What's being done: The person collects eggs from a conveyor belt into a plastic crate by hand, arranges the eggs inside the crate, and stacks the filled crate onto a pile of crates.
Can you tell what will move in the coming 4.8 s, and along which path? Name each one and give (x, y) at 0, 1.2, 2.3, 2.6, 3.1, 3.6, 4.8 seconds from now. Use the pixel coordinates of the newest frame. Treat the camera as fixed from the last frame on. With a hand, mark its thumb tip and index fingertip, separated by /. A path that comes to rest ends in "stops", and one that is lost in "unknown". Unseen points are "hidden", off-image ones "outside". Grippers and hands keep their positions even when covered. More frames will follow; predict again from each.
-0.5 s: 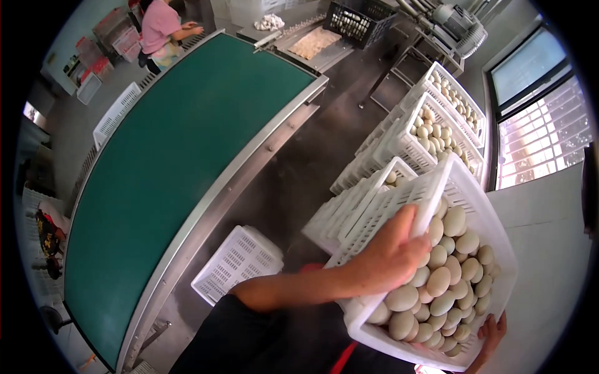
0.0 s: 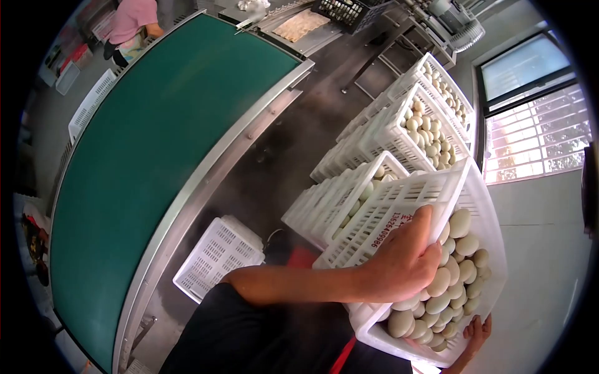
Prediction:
white plastic crate filled with eggs: (431, 266) (428, 275) (415, 282) (412, 265) (419, 255) (428, 264) (428, 264)
left hand: (435, 246)/(440, 225) (433, 243)/(429, 231) (437, 248)/(431, 243) (416, 239)/(412, 226) (299, 320)/(293, 312) (218, 371)/(217, 369) (185, 365)/(192, 364)
right hand: (479, 318)/(484, 307) (479, 316)/(482, 308) (481, 309)/(479, 308) (477, 306)/(476, 302) (476, 292)/(475, 288) (470, 326)/(473, 307) (254, 319)/(258, 319)

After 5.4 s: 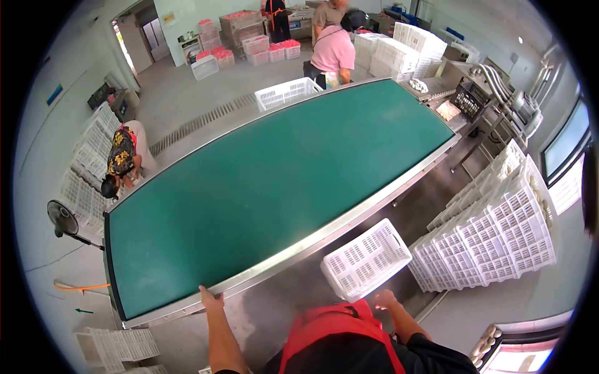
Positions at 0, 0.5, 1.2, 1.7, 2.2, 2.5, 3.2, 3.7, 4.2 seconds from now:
left hand: (197, 284)/(207, 286) (186, 297)/(197, 295) (204, 289)/(191, 308) (189, 298)/(202, 300) (251, 356)/(258, 361) (227, 342)/(234, 341) outside outside outside
right hand: (373, 301)/(376, 302) (370, 218)/(370, 227) (366, 208)/(366, 219) (353, 216)/(350, 224) (322, 319)/(329, 320) (299, 287)/(306, 290) (218, 316)/(221, 316) (154, 336)/(156, 334) (119, 336)/(119, 336)

